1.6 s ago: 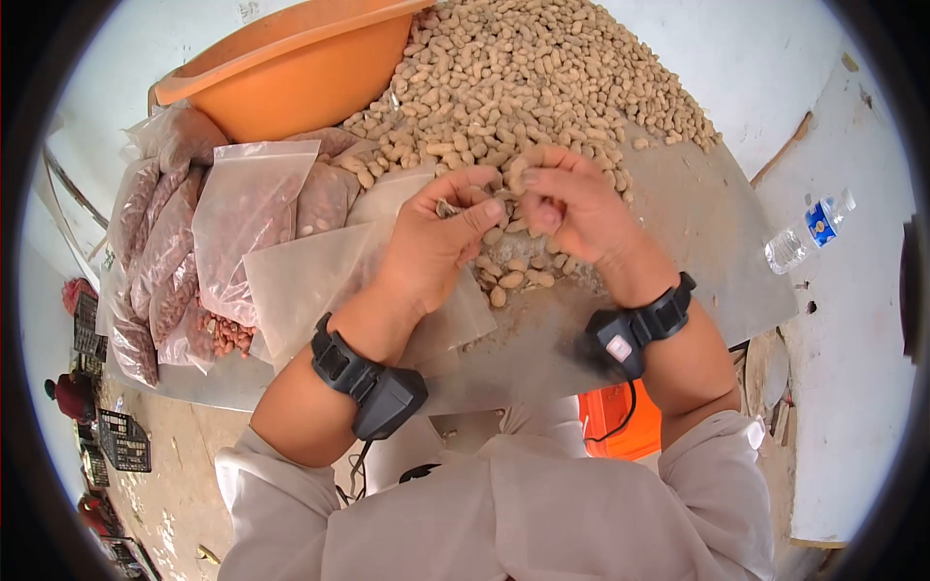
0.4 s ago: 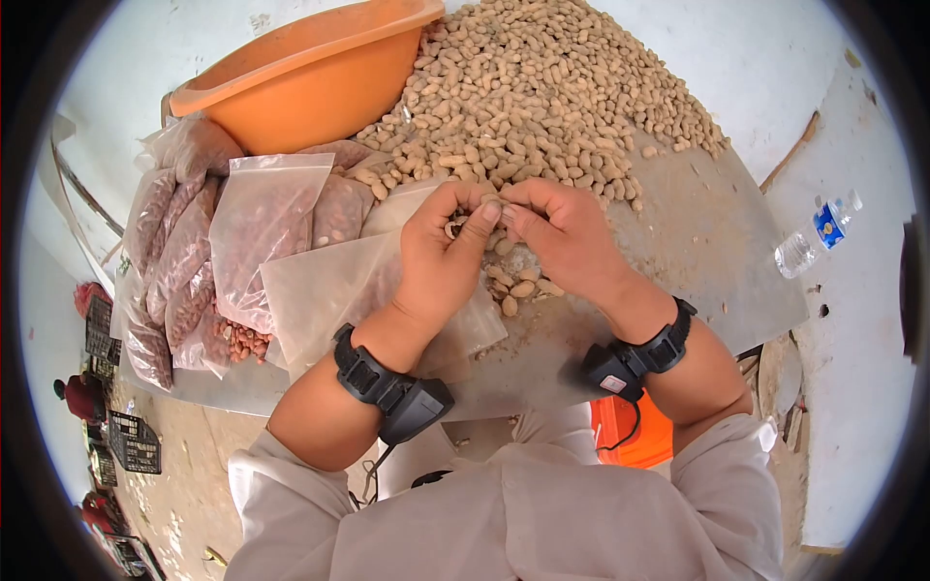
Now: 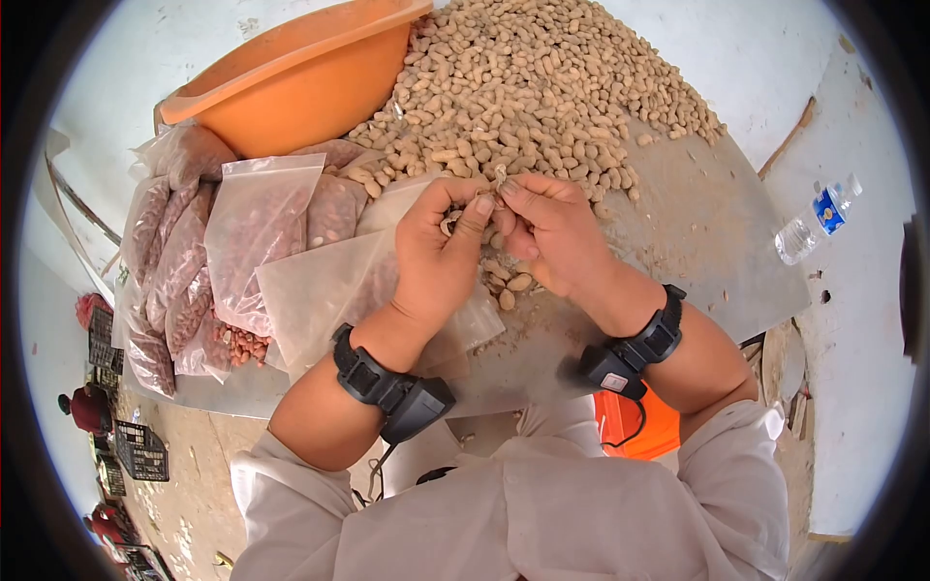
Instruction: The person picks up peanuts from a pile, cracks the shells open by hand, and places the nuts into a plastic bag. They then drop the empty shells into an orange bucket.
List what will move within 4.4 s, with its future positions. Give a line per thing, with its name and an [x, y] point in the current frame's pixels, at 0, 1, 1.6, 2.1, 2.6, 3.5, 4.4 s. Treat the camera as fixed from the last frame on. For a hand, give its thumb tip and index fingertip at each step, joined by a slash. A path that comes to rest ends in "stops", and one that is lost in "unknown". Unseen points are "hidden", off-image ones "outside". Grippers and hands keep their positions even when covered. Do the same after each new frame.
peanut in shell: hidden hidden [520, 211] [485, 197] [486, 198] [496, 190] [495, 191]
handful of empty peanut shells: [452, 221] [441, 219] [443, 240] [449, 211] [452, 213] hidden hidden
left hand: [489, 204]/[490, 196] [433, 180]/[452, 183] [456, 185]/[457, 185] [483, 198]/[483, 192] [485, 203]/[483, 196] [475, 194]/[481, 192] [477, 188]/[490, 195]
right hand: [511, 186]/[503, 210] [515, 182]/[511, 190] [535, 210]/[537, 203] [500, 208]/[500, 205] [497, 208]/[496, 213] [512, 187]/[509, 208] [503, 168]/[509, 203]

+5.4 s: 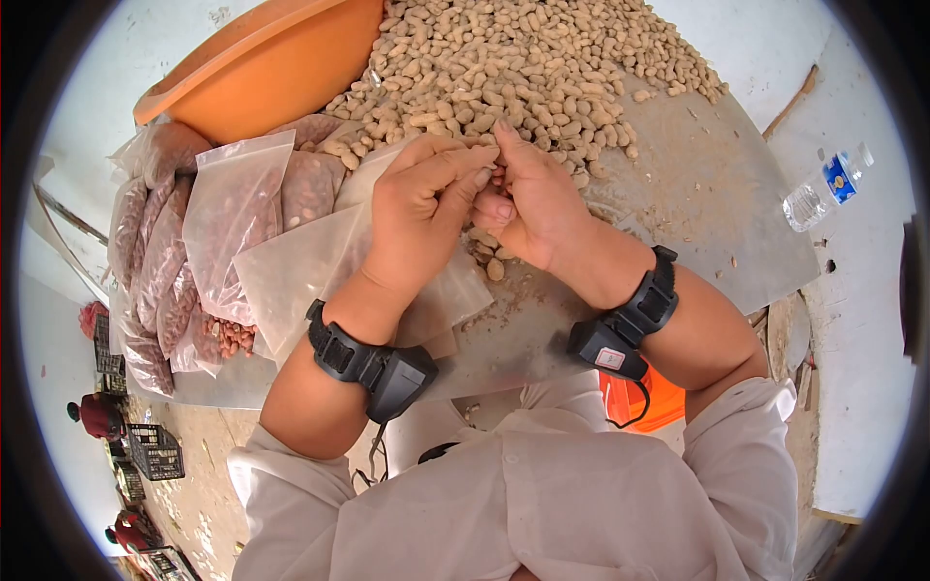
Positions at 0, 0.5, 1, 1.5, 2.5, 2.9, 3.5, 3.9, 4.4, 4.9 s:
peanut in shell: [491, 164] [476, 145] [467, 148] [468, 157] hidden hidden hidden hidden hidden hidden
handful of empty peanut shells: hidden hidden hidden hidden [374, 166] [346, 162] [334, 158] [321, 161] [427, 212] hidden
handful of red peanut kernels: [498, 183] [497, 185] [499, 191] [497, 192] [485, 213] [456, 215] [414, 218] hidden hidden hidden
left hand: [475, 174]/[489, 154] [468, 166]/[473, 145] [460, 161]/[465, 143] [460, 159]/[465, 153] [358, 130]/[366, 129] [327, 129]/[332, 124] [315, 126]/[316, 121] [293, 126]/[302, 114] [443, 160]/[457, 156] [450, 162]/[457, 145]
right hand: [500, 126]/[490, 161] [486, 151]/[486, 177] [480, 160]/[484, 178] [479, 166]/[477, 182] [460, 201]/[456, 206] [436, 219]/[433, 225] [389, 204]/[391, 208] [380, 197]/[370, 197] [521, 239]/[499, 232] [490, 160]/[478, 148]

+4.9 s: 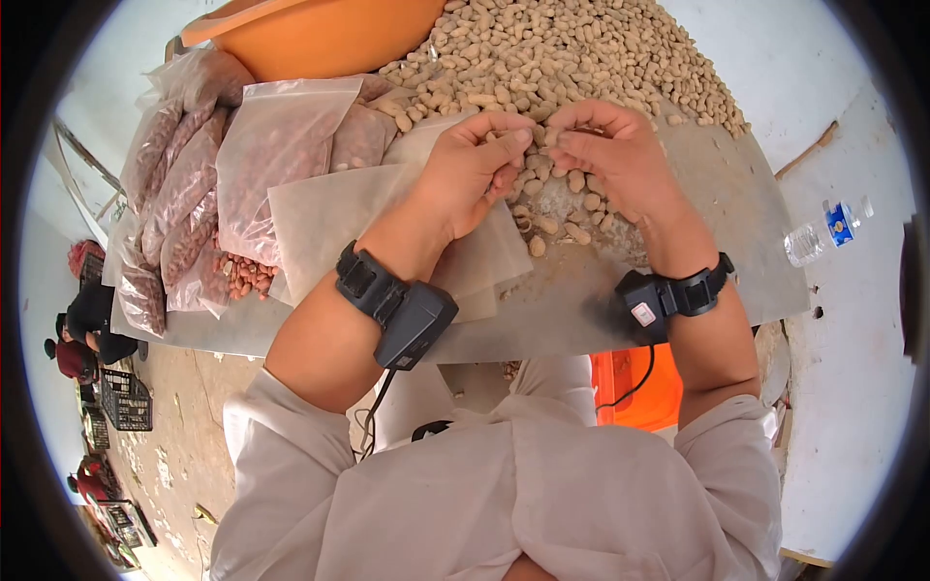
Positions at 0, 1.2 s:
peanut in shell: [552, 138] [552, 160]
left hand: [525, 138]/[530, 125] [555, 165]/[563, 173]
right hand: [562, 143]/[552, 131] [547, 169]/[534, 166]

